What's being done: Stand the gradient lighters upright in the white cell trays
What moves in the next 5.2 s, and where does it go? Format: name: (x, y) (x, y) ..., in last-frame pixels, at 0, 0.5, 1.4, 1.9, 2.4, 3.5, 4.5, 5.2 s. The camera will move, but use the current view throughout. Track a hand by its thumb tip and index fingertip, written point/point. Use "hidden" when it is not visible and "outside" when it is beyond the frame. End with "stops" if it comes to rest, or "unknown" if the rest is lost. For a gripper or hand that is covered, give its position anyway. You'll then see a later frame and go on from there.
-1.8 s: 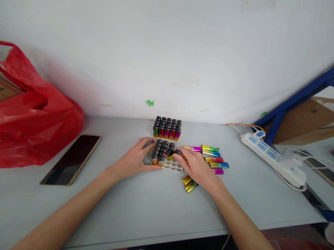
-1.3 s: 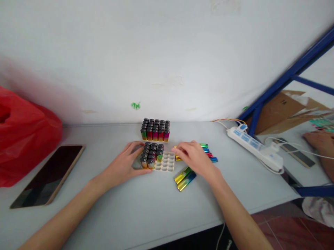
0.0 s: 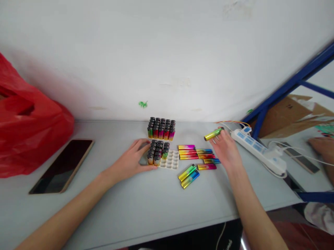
green-gold gradient lighter: (213, 134) (183, 141) (181, 152) (175, 154) (167, 155) (164, 156) stops
blue-gold gradient lighter: (212, 161) (212, 161) (212, 161) (212, 161) (212, 161) (213, 161) (185, 142) (182, 150)
right hand: (219, 129)/(217, 129) (179, 134)/(179, 140) (172, 150)/(178, 158) (168, 155)/(173, 160) (163, 159)/(169, 159) (217, 160)/(214, 157) (179, 132)/(180, 145) (178, 142)/(182, 157)

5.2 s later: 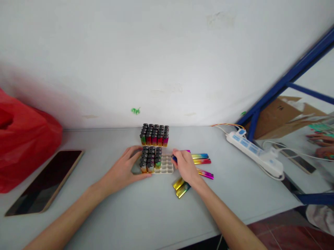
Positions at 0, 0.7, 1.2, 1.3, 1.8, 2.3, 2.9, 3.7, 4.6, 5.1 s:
blue-gold gradient lighter: (175, 159) (164, 169) (157, 168) (153, 172) stops
magenta-gold gradient lighter: (186, 151) (186, 151) (186, 151) (186, 151) (186, 151) (184, 149) (204, 142) (178, 156) (167, 152) (164, 156)
left hand: (151, 174)/(148, 154) (152, 176)/(148, 155) (152, 176)/(149, 154) (152, 175)/(149, 155) (148, 173)/(146, 154) (145, 174)/(145, 155) (146, 174)/(144, 154) (147, 178)/(146, 155) (147, 178)/(146, 156) (147, 180)/(147, 156)
right hand: (172, 149)/(176, 165) (161, 163)/(165, 166) (156, 175)/(167, 176) (159, 171)/(171, 176) (191, 153)/(189, 148) (188, 149)/(188, 147) (203, 133)/(198, 138) (176, 142)/(180, 161) (167, 150)/(168, 150) (163, 157)/(161, 154)

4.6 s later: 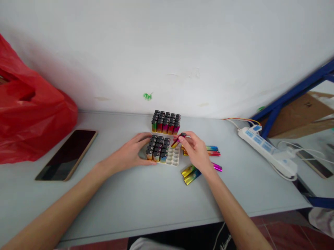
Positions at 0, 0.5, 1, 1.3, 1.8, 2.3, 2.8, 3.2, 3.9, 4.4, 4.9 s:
blue-gold gradient lighter: (212, 148) (212, 148) (212, 148) (211, 150) (218, 135) (193, 143) (188, 151) (188, 151) (187, 147) (174, 150) (174, 146)
right hand: (178, 139)/(178, 139) (173, 145)/(171, 142) (210, 142)/(206, 140) (215, 151)/(213, 149) (221, 132)/(218, 129) (187, 131)/(184, 139) (181, 138)/(186, 156) (183, 137)/(185, 156) (179, 147)/(180, 147) (172, 151)/(174, 151) (219, 151)/(217, 151)

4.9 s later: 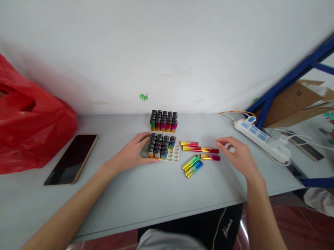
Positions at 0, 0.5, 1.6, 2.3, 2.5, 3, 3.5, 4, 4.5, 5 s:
red-gold gradient lighter: (210, 150) (211, 149) (197, 134) (192, 140) (189, 136) (177, 142) (174, 146) stops
red-gold gradient lighter: (189, 144) (189, 144) (189, 144) hidden hidden hidden hidden (189, 144) (196, 128) (188, 140)
right hand: (217, 143)/(215, 144) (215, 152)/(214, 150) (187, 130)/(197, 143) (181, 138)/(189, 147) (181, 135)/(188, 143) (177, 142)/(178, 147) (173, 148)/(179, 150) (195, 145)/(194, 143) (200, 129)/(202, 126) (180, 139)/(183, 144)

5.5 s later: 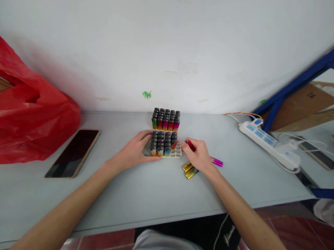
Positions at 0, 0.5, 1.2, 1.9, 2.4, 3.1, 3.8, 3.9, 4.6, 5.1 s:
red-gold gradient lighter: (190, 145) (189, 145) (179, 145) (174, 147) (174, 147) (174, 147) (174, 147) (174, 147) (174, 147) hidden
magenta-gold gradient lighter: (217, 162) (217, 162) hidden hidden (216, 156) (194, 142) (194, 145) (193, 146) (192, 146) (176, 151)
right hand: (181, 143)/(190, 152) (180, 143)/(189, 152) (179, 146)/(188, 154) (193, 149)/(194, 152) (221, 160)/(222, 158) (183, 137)/(194, 149) (183, 141)/(193, 152) (183, 142)/(192, 152) (183, 145)/(185, 151) (175, 154)/(177, 155)

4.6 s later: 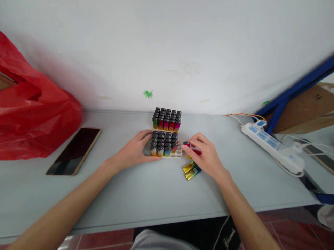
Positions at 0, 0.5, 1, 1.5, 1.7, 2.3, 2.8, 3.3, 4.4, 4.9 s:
magenta-gold gradient lighter: (192, 147) (176, 151) (173, 150) stops
red-gold gradient lighter: (187, 150) (187, 150) (187, 150) (189, 145) (192, 139) (200, 122) (204, 127) (200, 127) (189, 126) (181, 132)
right hand: (183, 146)/(186, 151) (175, 155)/(178, 156) (194, 147)/(195, 147) (195, 146)/(197, 144) (199, 130)/(198, 128) (186, 126)/(191, 137) (187, 135)/(194, 143) (182, 134)/(192, 144) (181, 135)/(185, 142) (179, 144)/(179, 143)

